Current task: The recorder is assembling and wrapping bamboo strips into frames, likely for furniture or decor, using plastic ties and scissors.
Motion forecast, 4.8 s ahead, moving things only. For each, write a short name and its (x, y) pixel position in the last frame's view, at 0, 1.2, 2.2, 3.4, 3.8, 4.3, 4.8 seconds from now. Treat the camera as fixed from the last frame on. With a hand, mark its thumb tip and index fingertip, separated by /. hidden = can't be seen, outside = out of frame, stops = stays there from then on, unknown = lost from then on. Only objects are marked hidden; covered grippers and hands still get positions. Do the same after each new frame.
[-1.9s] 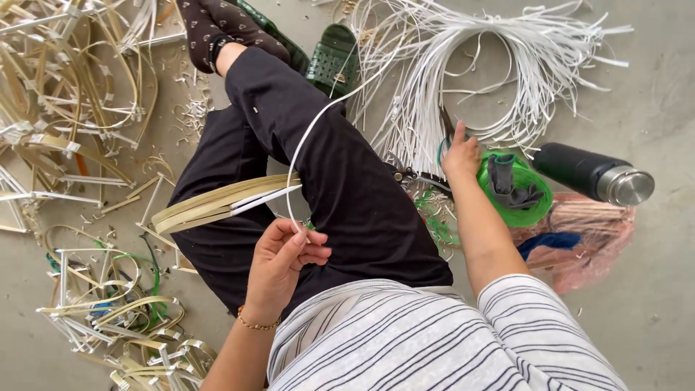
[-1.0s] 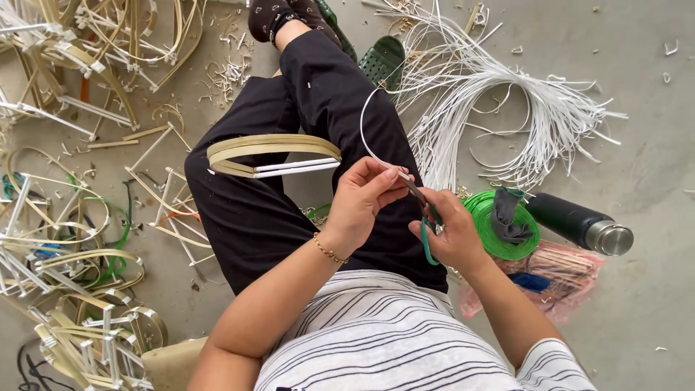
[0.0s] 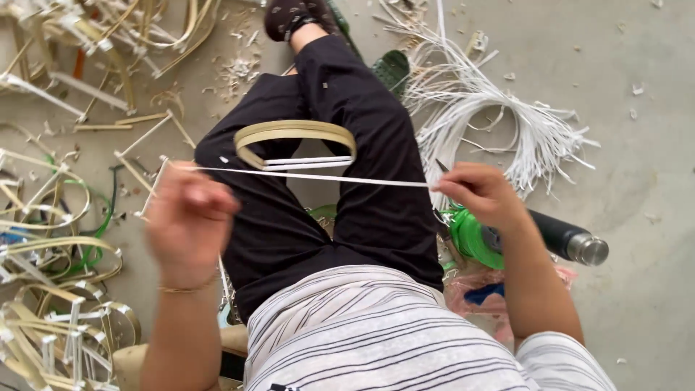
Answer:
curved bamboo frame with white crossbars: (295, 144) (316, 165) (310, 170) (331, 161) (327, 167) stops
white plastic strip: (315, 177) (396, 128) (358, 205) (315, 96) (354, 233) (349, 115) (322, 79)
left hand: (177, 178)/(194, 186) (306, 167)/(303, 141) (312, 170)/(314, 144) (316, 170)/(318, 154) (317, 177)/(318, 158) (321, 191)/(317, 165) (314, 184)/(316, 163)
right hand: (440, 193)/(436, 194) (389, 144)/(393, 129) (323, 173)/(326, 179) (331, 176)/(317, 181) (326, 214)/(330, 207) (312, 132)/(326, 144) (356, 138)/(358, 138)

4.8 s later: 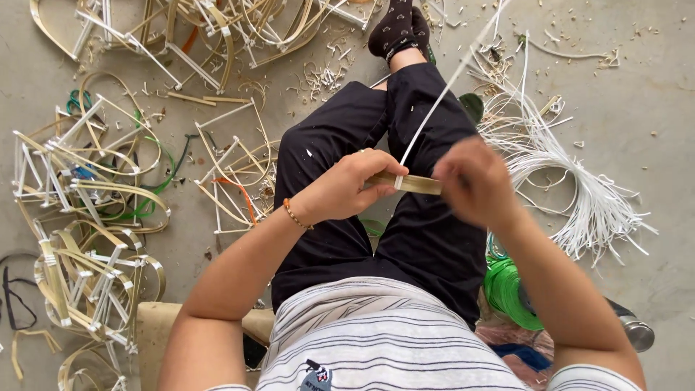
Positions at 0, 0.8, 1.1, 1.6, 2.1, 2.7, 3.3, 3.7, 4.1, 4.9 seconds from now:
white plastic strip: (437, 103) (458, 226) (445, 148) (457, 97) (425, 132) (381, 175) (396, 233) (404, 188) (464, 152) (438, 130)
right hand: (439, 164)/(441, 164) (419, 190)/(426, 191) (400, 143)/(408, 155) (455, 86)/(458, 100) (400, 212)/(392, 208) (407, 140)/(412, 151) (399, 211)/(401, 205) (408, 151)/(412, 161) (410, 147)/(414, 159) (400, 133)/(408, 144)

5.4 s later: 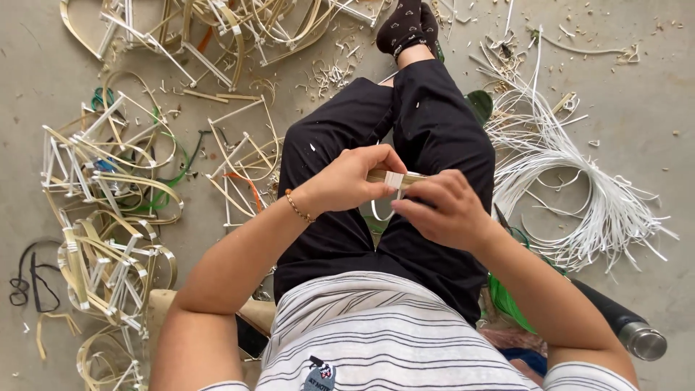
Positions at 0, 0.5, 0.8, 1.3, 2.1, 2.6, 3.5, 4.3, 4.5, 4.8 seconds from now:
curved bamboo frame with white crossbars: (396, 179) (393, 185) (385, 188) (391, 180) stops
white plastic strip: (389, 201) (402, 172) (352, 114) (374, 215) (400, 143) (423, 225) (464, 185) (449, 157) (442, 152) (414, 147)
left hand: (395, 190)/(400, 172) (387, 199)/(384, 175) (378, 199)/(382, 180) (387, 192)/(397, 173) (395, 190)/(405, 171) (401, 189)/(409, 173) (414, 198)/(401, 167) (417, 200)/(397, 169) (416, 197)/(397, 166) (414, 181)/(394, 153)
right hand: (410, 203)/(404, 198) (372, 144)/(378, 149) (369, 152)/(379, 159) (379, 209)/(376, 205) (430, 151)/(437, 156) (407, 193)/(409, 187) (419, 170)/(412, 159) (409, 171)/(411, 159) (409, 168)/(408, 157) (414, 169)/(418, 148)

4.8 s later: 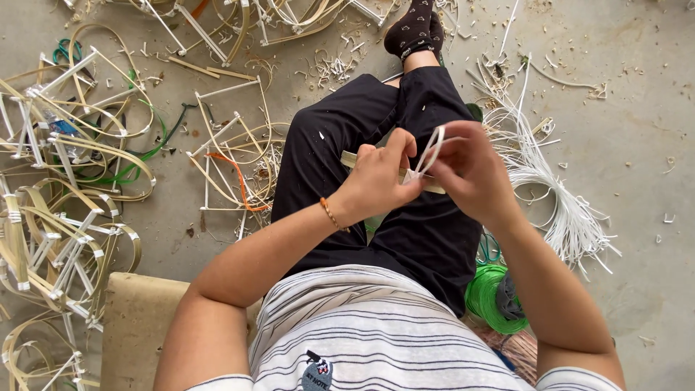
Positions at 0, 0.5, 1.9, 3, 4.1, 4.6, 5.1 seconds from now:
curved bamboo frame with white crossbars: (404, 176) (413, 175) (430, 207) (442, 124) (476, 190) (511, 224) (506, 215)
white plastic strip: (432, 150) (416, 252) (548, 268) (365, 106) (401, 176) (414, 202) (414, 194)
left hand: (424, 184)/(410, 153) (411, 174)/(399, 150) (427, 223)/(445, 194) (366, 153)/(373, 147) (391, 187)/(397, 183) (400, 192)/(406, 188) (399, 194)/(405, 192)
right hand: (429, 172)/(437, 152) (469, 219)/(469, 208) (488, 219)/(481, 205) (435, 188)/(425, 173) (416, 210)/(409, 202) (407, 210)/(411, 209) (401, 202)/(404, 197)

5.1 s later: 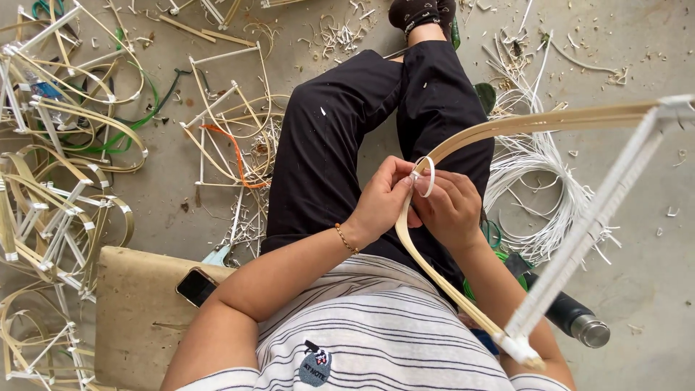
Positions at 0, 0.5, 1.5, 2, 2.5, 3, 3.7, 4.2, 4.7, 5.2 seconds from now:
curved bamboo frame with white crossbars: (527, 206) (530, 198) (489, 151) (514, 191) (511, 192) (512, 225) (486, 174) (470, 200) (437, 251) (350, 207)
white plastic strip: (429, 177) (430, 171) (442, 167) (458, 155) (444, 152) (422, 160) (417, 175) (430, 178) (446, 195) (432, 221)
left hand: (412, 175)/(418, 172) (411, 177)/(416, 173) (413, 174)/(415, 175) (411, 167)/(417, 166) (406, 164)/(411, 161) (409, 168)/(412, 167) (410, 172)/(413, 173) (415, 175)/(415, 172) (417, 191)/(422, 182) (409, 218)/(408, 228)
right hand: (413, 184)/(419, 181) (415, 179)/(424, 177) (465, 164)/(472, 158) (469, 170)/(467, 158) (477, 168)/(472, 157) (420, 167)/(424, 163) (419, 171)/(424, 160) (431, 177)/(442, 177) (466, 200)/(472, 186) (424, 236)/(440, 248)

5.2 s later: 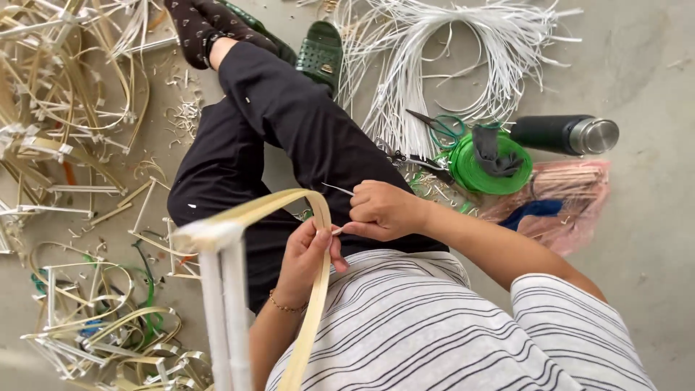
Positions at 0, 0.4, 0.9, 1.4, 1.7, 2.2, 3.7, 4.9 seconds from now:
curved bamboo frame with white crossbars: (266, 272) (161, 207) (237, 157) (241, 143) (201, 103) (260, 166) (271, 163) (216, 194)
green-handled scissors: (439, 126) (439, 130) (415, 177) (396, 174) (444, 137) (447, 139) hidden hidden
white plastic strip: (342, 212) (342, 144) (361, 142) (325, 206) (267, 182) hidden hidden hidden
white plastic strip: hidden hidden hidden hidden hidden hidden (380, 103) (255, 191)
left hand: (326, 226)/(337, 230) (287, 183)/(302, 183) (311, 171)/(328, 150) (313, 177)/(314, 151) (193, 193)/(227, 188) (293, 245)/(278, 247) (300, 195)/(304, 191) (269, 202)/(278, 201)
right hand: (346, 230)/(373, 222) (437, 144)/(438, 118) (401, 180)/(401, 150) (380, 173)/(385, 152) (432, 155)/(441, 139) (398, 103)/(407, 113) (380, 75)/(381, 70) (318, 187)/(314, 187)

